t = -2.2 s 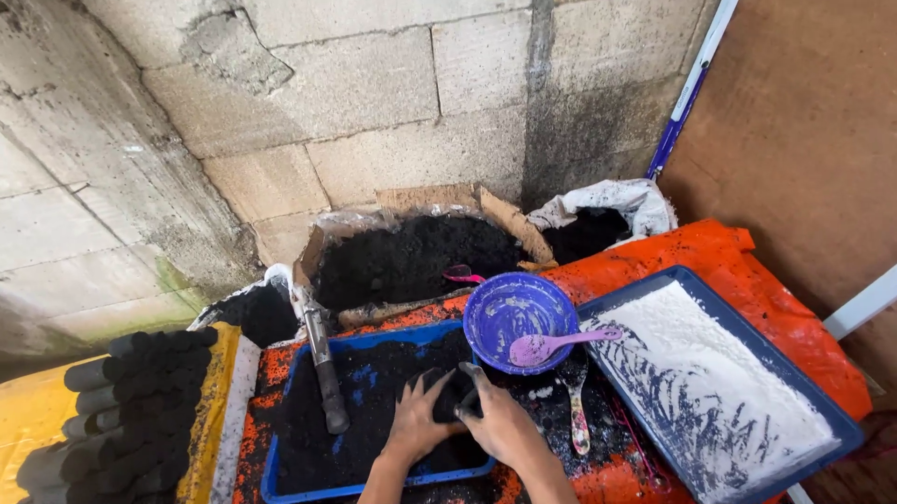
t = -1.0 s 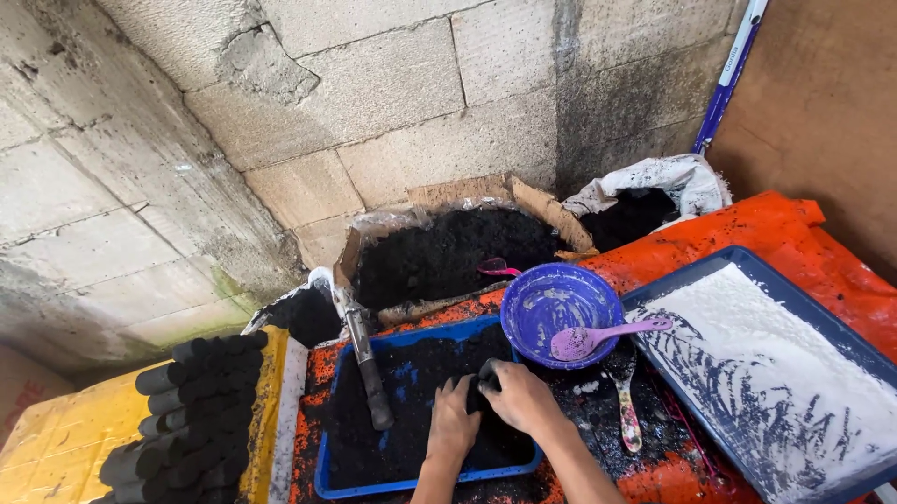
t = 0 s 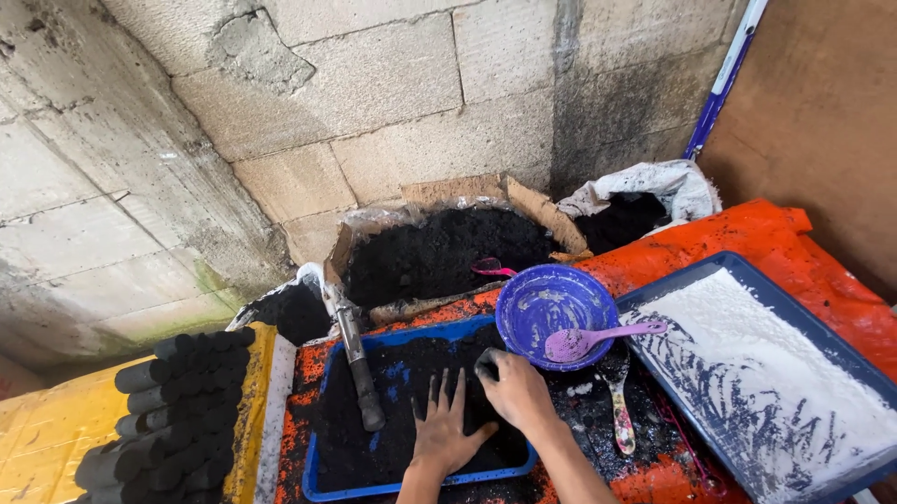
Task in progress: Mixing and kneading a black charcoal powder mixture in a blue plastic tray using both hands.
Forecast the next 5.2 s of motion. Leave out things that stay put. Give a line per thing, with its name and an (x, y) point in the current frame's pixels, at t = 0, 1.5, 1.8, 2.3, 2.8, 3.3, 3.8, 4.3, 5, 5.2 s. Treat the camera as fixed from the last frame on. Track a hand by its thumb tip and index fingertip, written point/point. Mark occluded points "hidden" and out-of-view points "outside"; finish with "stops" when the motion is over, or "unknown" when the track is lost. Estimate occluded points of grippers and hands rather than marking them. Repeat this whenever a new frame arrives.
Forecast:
black charcoal powder mixture: (462, 385) (469, 379) (466, 375) (462, 368) (459, 372) (466, 377) (461, 376) (491, 386) (560, 363) (443, 371)
left hand: (502, 418)/(462, 368) (480, 405)/(485, 364) (459, 378)/(462, 347) (466, 347)/(440, 356) (443, 362)/(444, 344) (492, 407)/(480, 369) (444, 379)/(445, 357) (482, 348)/(479, 339) (537, 285)/(532, 279) (511, 280)/(510, 269)
right hand: (478, 371)/(481, 368) (480, 367)/(480, 363) (478, 365)/(480, 356) (477, 364)/(483, 350) (472, 370)/(484, 349) (476, 366)/(478, 358) (474, 371)/(479, 359) (504, 367)/(509, 361) (583, 346)/(589, 342) (520, 362)/(528, 349)

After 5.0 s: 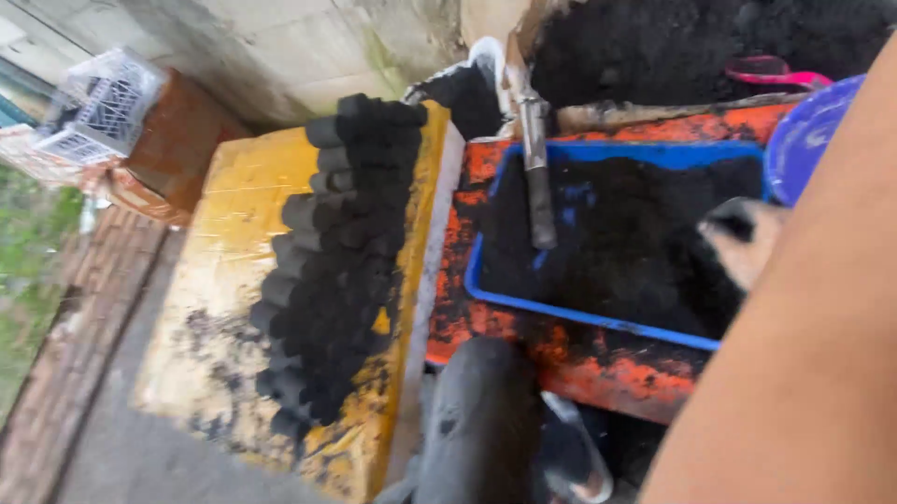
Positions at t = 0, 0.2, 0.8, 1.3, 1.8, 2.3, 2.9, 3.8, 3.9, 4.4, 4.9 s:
black charcoal powder mixture: (652, 241) (495, 231) (520, 243) (522, 250) (505, 243) (515, 232) (515, 224) (519, 230) (518, 226) (518, 235) (512, 235)
metal tube briquette mold: (537, 171) (537, 171) (404, 182) stops
left hand: (670, 128)/(658, 118) (634, 114)/(631, 98) (554, 309)/(515, 208) (511, 267)/(514, 231) (525, 244)/(494, 208) (503, 224)/(494, 206) (507, 200)/(506, 202) (513, 206)/(507, 218) (506, 210)/(502, 222) (518, 214)/(503, 243) (532, 238)/(501, 218)
right hand: (695, 224)/(702, 219) (602, 234)/(615, 219) (547, 233)/(551, 224) (549, 253)/(560, 219) (506, 272)/(521, 212) (536, 232)/(531, 211) (531, 216)/(545, 190) (533, 219)/(538, 217) (532, 223)/(535, 218) (532, 228)/(538, 207) (508, 298)/(524, 215)

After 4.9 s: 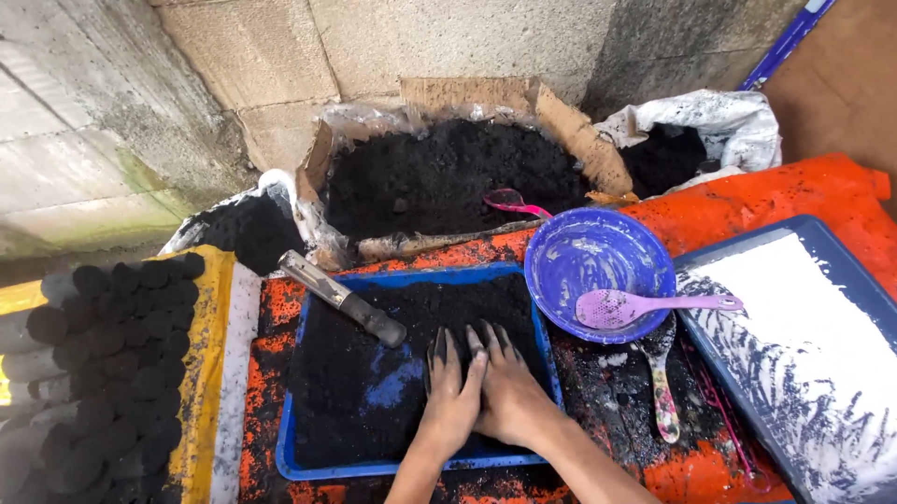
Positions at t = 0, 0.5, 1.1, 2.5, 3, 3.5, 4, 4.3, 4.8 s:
left hand: (480, 355)/(447, 330) (452, 320)/(437, 317) (449, 338)/(443, 360) (464, 360)/(459, 325) (454, 339)/(453, 325) (456, 338)/(453, 327) (457, 341)/(458, 322) (455, 342)/(451, 342) (450, 342)/(440, 326)
right hand: (461, 418)/(470, 329) (461, 349)/(463, 335) (483, 343)/(487, 338) (486, 347)/(491, 343) (483, 338)/(484, 343) (489, 355)/(488, 330) (482, 344)/(482, 329) (482, 348)/(480, 330) (495, 366)/(487, 333)

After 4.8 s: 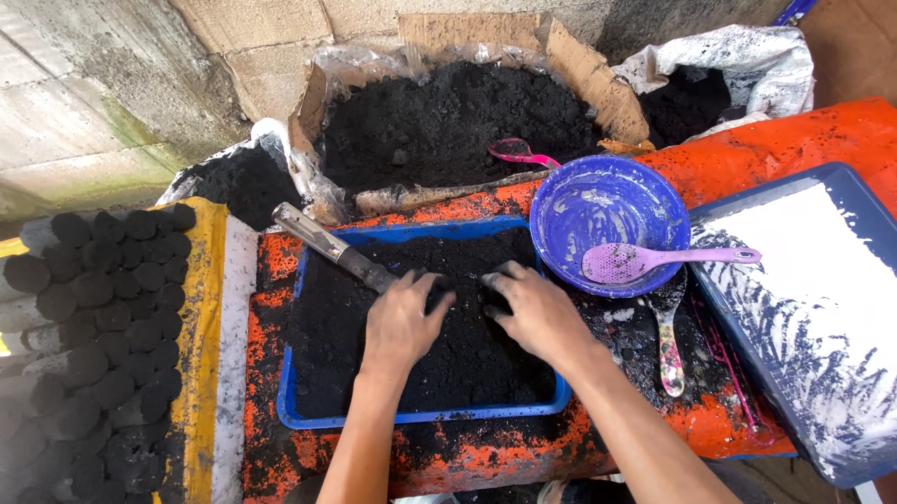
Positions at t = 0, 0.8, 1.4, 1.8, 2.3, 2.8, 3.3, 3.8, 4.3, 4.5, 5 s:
left hand: (450, 296)/(440, 280) (448, 300)/(439, 279) (457, 310)/(450, 281) (444, 310)/(439, 291) (430, 314)/(423, 298) (445, 300)/(441, 295) (449, 294)/(437, 287) (450, 287)/(437, 284) (467, 317)/(466, 283) (460, 309)/(459, 293) (464, 314)/(457, 292)
right hand: (496, 321)/(489, 287) (488, 302)/(488, 262) (491, 316)/(494, 278) (507, 345)/(498, 298) (505, 332)/(494, 298) (487, 320)/(483, 306) (482, 294)/(482, 264) (489, 280)/(496, 264) (483, 299)/(486, 286) (480, 297)/(480, 272) (491, 299)/(489, 277)

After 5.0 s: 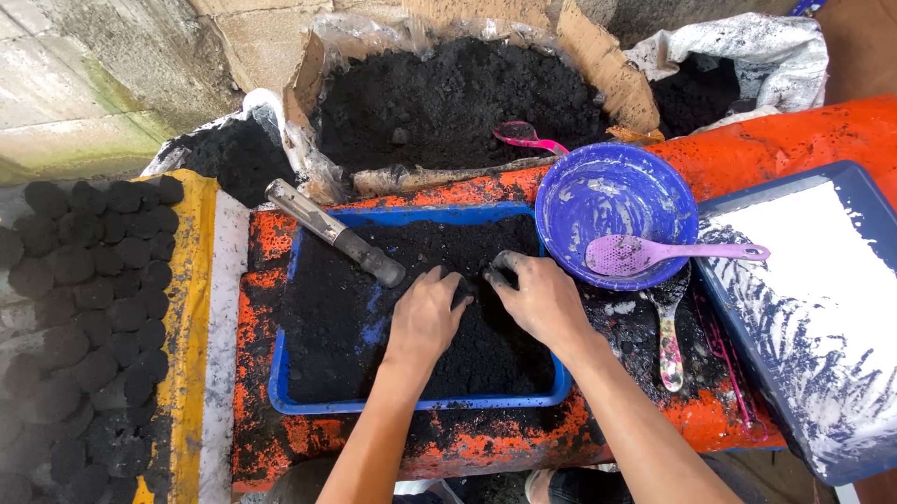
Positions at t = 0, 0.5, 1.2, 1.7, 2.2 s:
left hand: (464, 302)/(457, 279) (466, 286)/(452, 278) (473, 297)/(463, 250) (465, 289)/(452, 282) (480, 385)/(449, 282)
right hand: (495, 288)/(493, 265) (489, 330)/(481, 284) (491, 288)/(484, 266) (482, 286)/(487, 279) (467, 386)/(470, 283)

